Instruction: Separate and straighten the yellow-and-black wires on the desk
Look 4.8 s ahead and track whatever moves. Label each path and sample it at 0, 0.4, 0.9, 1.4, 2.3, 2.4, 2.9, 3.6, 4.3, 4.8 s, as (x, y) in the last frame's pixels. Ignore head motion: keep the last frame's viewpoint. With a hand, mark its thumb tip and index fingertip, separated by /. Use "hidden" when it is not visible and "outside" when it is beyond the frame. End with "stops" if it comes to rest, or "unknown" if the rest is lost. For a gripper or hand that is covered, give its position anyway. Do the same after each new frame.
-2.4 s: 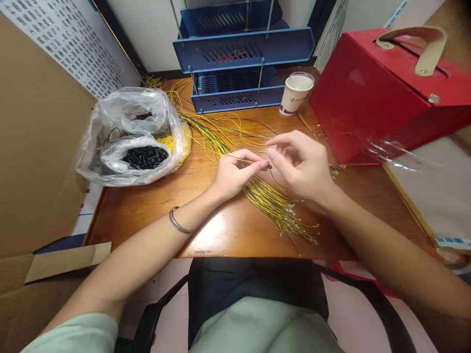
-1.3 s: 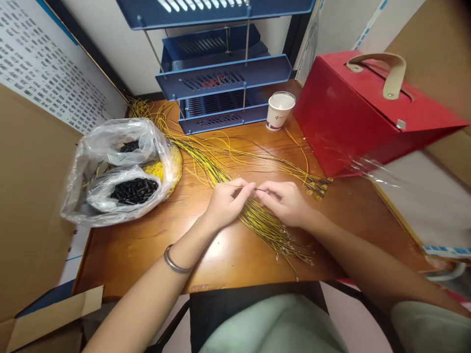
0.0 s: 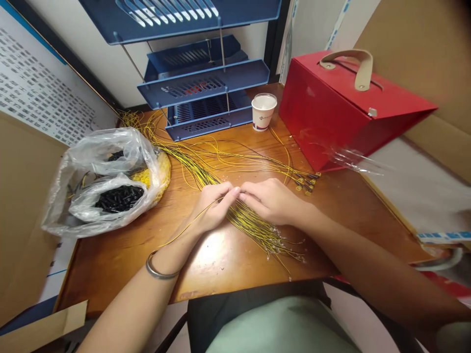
yellow-and-black wire pair: (219, 199) (217, 195) (212, 181) (220, 188) (217, 178) (219, 180) (217, 184) (223, 186) (213, 179) (224, 189)
left hand: (241, 188)/(234, 206) (232, 183)/(221, 204) (222, 169)/(212, 194) (234, 183)/(226, 206) (227, 167)/(226, 193) (232, 172)/(228, 197) (233, 175)/(222, 201) (238, 182)/(229, 208) (217, 169)/(218, 199) (240, 185)/(233, 211)

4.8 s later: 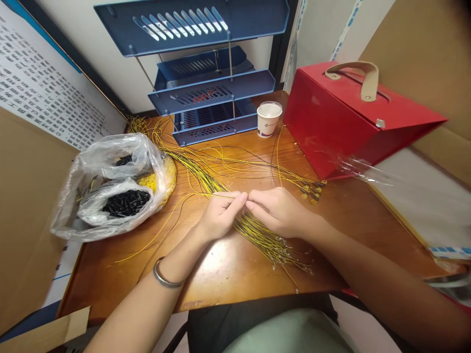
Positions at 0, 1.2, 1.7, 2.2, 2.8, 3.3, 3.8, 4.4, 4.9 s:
yellow-and-black wire pair: (230, 196) (215, 185) (222, 191) (228, 193) (224, 194) (227, 193) (223, 182) (223, 185) (225, 179)
small black wire sleeve: hidden (248, 196) (245, 198) (245, 198) (247, 198) (246, 197) (256, 187) (248, 192) (257, 186)
left hand: (247, 193)/(239, 219) (219, 176)/(223, 204) (233, 183)/(232, 212) (240, 189)/(235, 213) (238, 187)/(233, 212) (242, 189)/(233, 213) (223, 173)/(222, 200) (225, 174)/(225, 198) unknown
right hand: (248, 204)/(257, 212) (251, 198)/(258, 208) (248, 201)/(257, 212) (248, 201)/(256, 211) (249, 202)/(257, 212) (249, 201)/(260, 211) (257, 191)/(261, 199) (250, 196)/(255, 204) (258, 190)/(258, 193)

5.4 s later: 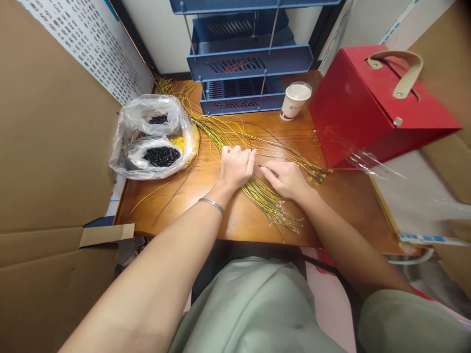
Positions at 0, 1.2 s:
yellow-and-black wire pair: (249, 160) (242, 149)
small black wire sleeve: (261, 166) (274, 171)
left hand: (255, 151)/(248, 165) (236, 134)/(230, 145)
right hand: (262, 169)/(267, 178) (275, 174)/(276, 181)

